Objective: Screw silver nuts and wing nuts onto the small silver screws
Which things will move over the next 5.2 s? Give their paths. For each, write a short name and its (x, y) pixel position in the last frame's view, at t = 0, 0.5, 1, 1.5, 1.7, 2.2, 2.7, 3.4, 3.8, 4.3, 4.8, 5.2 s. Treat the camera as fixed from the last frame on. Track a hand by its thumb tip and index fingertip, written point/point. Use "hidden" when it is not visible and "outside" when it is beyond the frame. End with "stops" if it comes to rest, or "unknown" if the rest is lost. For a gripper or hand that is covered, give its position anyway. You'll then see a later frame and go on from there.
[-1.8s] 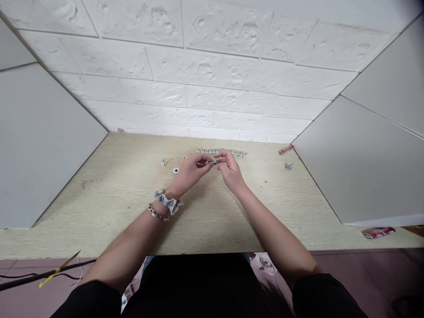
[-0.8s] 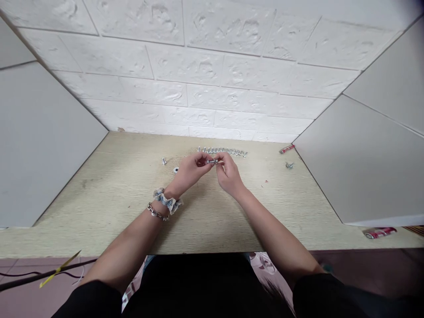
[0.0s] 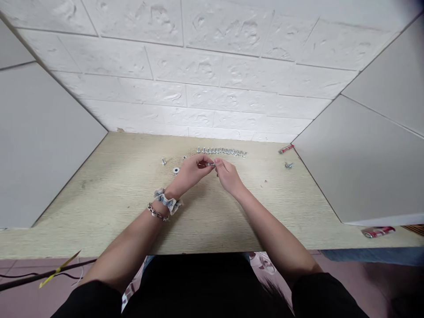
left hand: (215, 166)/(212, 167) (213, 164)/(210, 164) (214, 165)/(210, 165) (214, 163)/(211, 163) (213, 163)/(211, 161) (215, 164)/(214, 164) (212, 161)/(210, 160) (213, 163)/(212, 163) (210, 162)/(210, 162) (208, 160)/(209, 160) (211, 165)/(213, 166) (209, 161)/(208, 161)
right hand: (216, 158)/(216, 172) (214, 162)/(213, 163) (217, 158)/(216, 164) (214, 158)/(215, 166) (215, 165)/(213, 159) (215, 157)/(216, 169) (215, 167)/(213, 156) (213, 159)/(214, 166) (212, 160)/(212, 163) (210, 169)/(207, 158) (207, 170)/(206, 167) (208, 168)/(210, 165)

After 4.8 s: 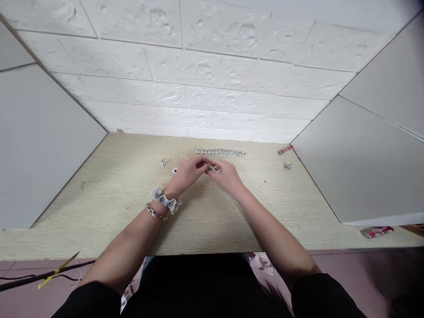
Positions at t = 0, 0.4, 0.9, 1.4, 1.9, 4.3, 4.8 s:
wide silver flange nut: (209, 164) (209, 164) (209, 169) (209, 173) (210, 172) (218, 186) (214, 177)
left hand: (210, 165)/(212, 166) (208, 162)/(207, 162) (209, 165)/(213, 162) (212, 166)/(214, 169) (212, 167)/(214, 170) (218, 188)/(223, 180) (216, 176)/(217, 171)
right hand: (206, 171)/(205, 168) (208, 169)/(209, 166) (211, 167)/(206, 160) (215, 163)/(211, 158) (216, 164)/(211, 163) unknown

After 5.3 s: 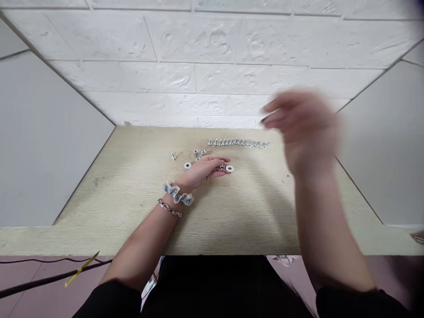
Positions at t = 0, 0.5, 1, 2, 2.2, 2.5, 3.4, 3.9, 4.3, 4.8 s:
wide silver flange nut: (229, 169) (203, 150) (185, 162) stops
small silver nut: (221, 167) hidden hidden (190, 146) (193, 149) (196, 150) stops
small silver nut: hidden hidden hidden (201, 152) (202, 151) (201, 152) (198, 158) stops
left hand: (225, 162)/(229, 161) (204, 150)/(205, 139) (170, 131)/(165, 124) (186, 132)/(194, 137) (187, 130)/(198, 139) (188, 130)/(197, 140) (184, 135)/(189, 141) (181, 138)/(183, 148) (190, 168)/(188, 161) (188, 169)/(190, 169)
right hand: (251, 138)/(240, 138) (205, 154)/(201, 156) (186, 163)/(184, 157) (193, 151)/(192, 146) (194, 152)/(194, 150) (196, 153)/(197, 152) (199, 161)/(197, 159) (197, 162)/(196, 158) (228, 151)/(222, 142) (255, 147)/(250, 143)

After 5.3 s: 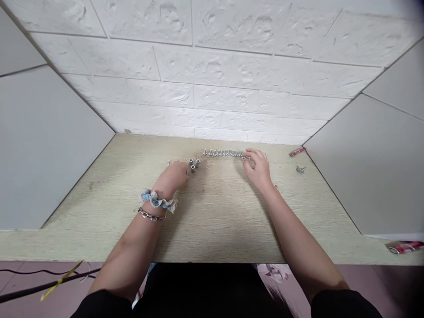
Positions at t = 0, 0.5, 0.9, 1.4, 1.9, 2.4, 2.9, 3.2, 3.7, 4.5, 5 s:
silver screw fitted with nuts: (300, 170) (294, 168) (290, 168) (286, 167) (259, 161) (222, 174) (218, 175) stops
left hand: (183, 176)/(187, 178) (183, 175)/(187, 178) (185, 177)/(187, 175) (190, 178)/(188, 171) (195, 172)/(189, 165) (217, 169)/(215, 162) (218, 178)/(218, 178) (217, 177)/(217, 177) (219, 179)/(216, 181) (218, 178)/(219, 179) (219, 179)/(221, 180)
right hand: (246, 160)/(241, 157) (284, 154)/(284, 147) (299, 171)/(300, 168) (283, 166)/(285, 168) (261, 158)/(267, 167) (223, 164)/(227, 179) (219, 170)/(221, 181) (219, 177)/(219, 177) (219, 175)/(223, 182) stops

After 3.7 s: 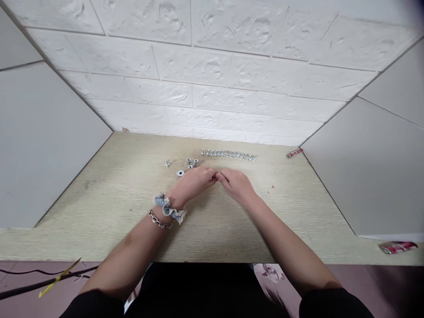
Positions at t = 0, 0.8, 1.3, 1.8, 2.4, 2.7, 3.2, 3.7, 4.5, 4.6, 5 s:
left hand: (217, 178)/(213, 181) (216, 178)/(216, 179) (217, 179)/(219, 180) (220, 172)/(218, 172) (222, 174)/(222, 170) (220, 173)/(220, 172) (222, 177)/(219, 178) (226, 179)/(219, 187) (224, 180)/(219, 179) (223, 178)/(219, 179) (220, 164)/(217, 180)
right hand: (217, 174)/(221, 182) (218, 177)/(217, 178) (218, 175)/(219, 180) (225, 163)/(225, 180) (233, 160)/(221, 169) (236, 158)/(230, 167) (244, 155)/(235, 168) (248, 157)/(235, 172) (219, 168)/(216, 179) (220, 168)/(219, 180) (220, 174)/(217, 172)

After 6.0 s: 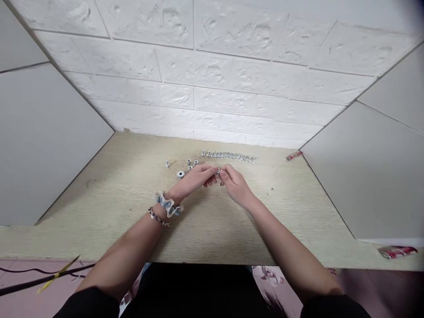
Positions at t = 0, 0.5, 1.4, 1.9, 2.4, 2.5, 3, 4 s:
left hand: (221, 168)/(217, 181) (223, 175)/(221, 174) (217, 173)/(213, 180) (219, 178)/(220, 176) (218, 176)/(219, 176) (218, 174)/(218, 175) (219, 175)/(218, 173) (219, 171)/(217, 174)
right hand: (220, 171)/(220, 178) (230, 163)/(224, 177) (219, 178)/(217, 174) (220, 168)/(220, 183) (219, 173)/(219, 180) (219, 176)/(219, 177) (224, 167)/(224, 180) (220, 175)/(216, 172)

